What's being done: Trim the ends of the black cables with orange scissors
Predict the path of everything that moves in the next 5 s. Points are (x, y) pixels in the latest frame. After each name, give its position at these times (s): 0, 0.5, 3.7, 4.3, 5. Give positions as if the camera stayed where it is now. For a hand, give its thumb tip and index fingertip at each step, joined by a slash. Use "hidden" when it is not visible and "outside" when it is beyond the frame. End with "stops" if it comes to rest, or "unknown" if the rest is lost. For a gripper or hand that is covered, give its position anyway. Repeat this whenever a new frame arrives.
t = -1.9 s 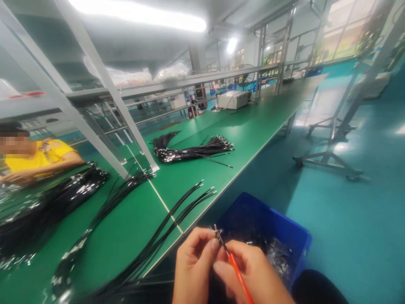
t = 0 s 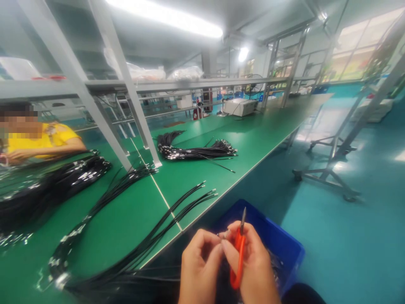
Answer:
orange-handled scissors: (240, 249) (253, 250) (263, 265) (269, 237) (270, 252)
black cable: (221, 238) (230, 240) (225, 235) hidden hidden
black cable: hidden hidden hidden (174, 218) (234, 237)
left hand: (223, 241)/(222, 250) (224, 247)/(227, 257) (217, 239)/(221, 251) (171, 220)/(173, 224) (230, 239)/(230, 247)
right hand: (221, 238)/(230, 231) (237, 236)/(240, 228) (250, 280)/(245, 271) (248, 231)/(248, 229) (243, 235)/(249, 228)

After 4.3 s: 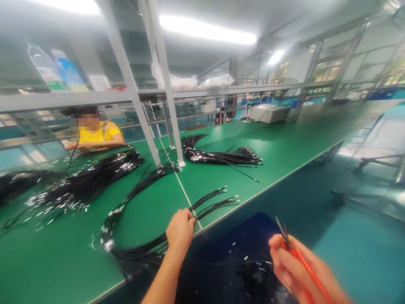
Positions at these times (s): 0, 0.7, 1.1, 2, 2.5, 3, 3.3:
orange-handled scissors: (297, 256) (298, 272) (293, 272) (283, 269) (280, 267) (277, 263) (275, 262)
black cable: (193, 215) (257, 246) (256, 253) (253, 250) (253, 250) (248, 247) (243, 244)
left hand: (190, 216)/(191, 221) (251, 247)/(251, 256) (250, 254)/(250, 267) (255, 248)/(249, 252) (254, 249)/(249, 253) (234, 240)/(243, 239) (243, 251)/(247, 258)
right hand: (273, 243)/(271, 242) (267, 246)/(274, 241) (264, 244)/(272, 244) (260, 251)/(260, 246) (258, 251)/(261, 245) (257, 242)/(260, 235) (255, 241)/(255, 241)

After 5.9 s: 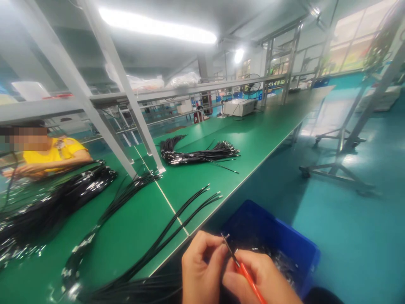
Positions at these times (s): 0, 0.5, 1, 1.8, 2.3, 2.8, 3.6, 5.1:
orange-handled scissors: (244, 273) (260, 253) (259, 255) (253, 265) (260, 273) (273, 242) (278, 252) (264, 254)
black cable: (225, 240) (233, 243) (233, 242) (225, 242) (222, 237) hidden hidden hidden
black cable: hidden hidden hidden hidden hidden (187, 223) (244, 238) (239, 245)
left hand: (222, 243)/(225, 249) (227, 243)/(230, 253) (230, 245)/(232, 257) (229, 251)/(220, 255) (227, 246)/(220, 250) (185, 225)/(190, 225) (233, 241)/(241, 246) (239, 243)/(234, 249)
right hand: (222, 271)/(232, 282) (238, 245)/(244, 237) (235, 243)/(242, 237) (245, 273)/(231, 274) (245, 301)/(243, 280) (259, 232)/(251, 229) (251, 234)/(256, 225) (245, 243)/(244, 237)

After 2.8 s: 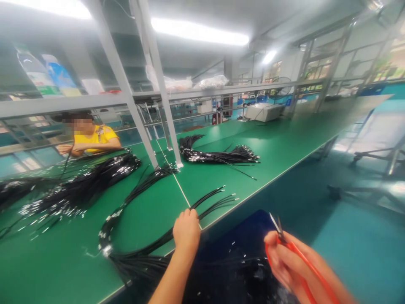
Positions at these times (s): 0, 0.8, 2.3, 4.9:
orange-handled scissors: (291, 252) (295, 263) (280, 261) (251, 266)
black cable: (198, 217) (258, 241) (254, 246) (231, 234)
left hand: (196, 218)/(201, 220) (245, 242)/(253, 249) (254, 244)/(247, 249) (233, 236)/(232, 238)
right hand: (277, 238)/(266, 235) (267, 239)/(272, 232) (260, 245)/(259, 240) (229, 261)/(240, 274)

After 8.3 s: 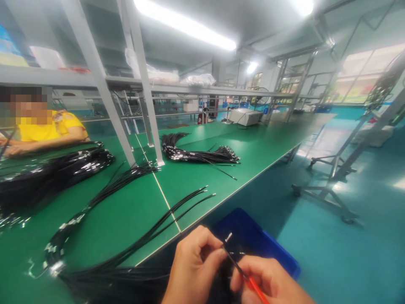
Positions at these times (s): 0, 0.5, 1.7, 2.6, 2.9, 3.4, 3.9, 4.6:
orange-handled scissors: (250, 282) (267, 248) (265, 260) (253, 258) (252, 256) (253, 257) (255, 269) (247, 264)
black cable: (177, 218) (190, 208) (243, 253) (231, 248) (229, 243) (228, 246) (225, 244) (224, 245)
left hand: (219, 245)/(219, 255) (192, 210)/(191, 208) (235, 252)/(231, 261) (221, 237)/(221, 240) (213, 238)/(220, 240) (228, 254)/(219, 262) (223, 249)/(215, 259) (220, 250)/(215, 258)
right hand: (242, 292)/(236, 290) (256, 245)/(246, 243) (243, 244)/(243, 238) (239, 242)/(240, 238) (237, 238)/(237, 235) (228, 236)/(237, 236) (231, 243)/(236, 237) (224, 239)/(230, 244)

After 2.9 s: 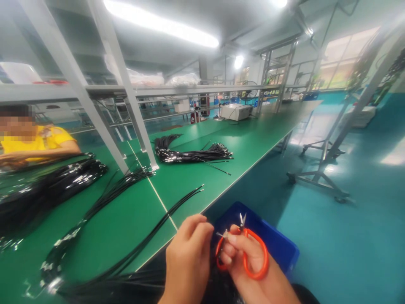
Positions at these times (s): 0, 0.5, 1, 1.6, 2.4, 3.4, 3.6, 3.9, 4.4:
orange-handled scissors: (246, 246) (247, 246) (249, 257) (241, 254) (225, 266) (230, 265) (230, 263) (232, 266) (251, 245)
black cable: (221, 236) (219, 240) (217, 239) (215, 240) (207, 233) (211, 236) (212, 235) (213, 231) (228, 241)
left hand: (210, 234)/(217, 235) (224, 247)/(217, 256) (219, 243)/(213, 253) (216, 244)/(213, 253) (209, 236)/(207, 239) (214, 237)/(213, 243) (213, 235)/(213, 242) (212, 234)/(214, 232) (223, 244)/(225, 251)
right hand: (230, 231)/(231, 228) (222, 230)/(231, 230) (226, 236)/(230, 231) (219, 233)/(225, 237) (203, 269)/(210, 276) (206, 265)/(218, 276) (210, 262)/(216, 273) (220, 278)/(224, 277) (231, 233)/(238, 222)

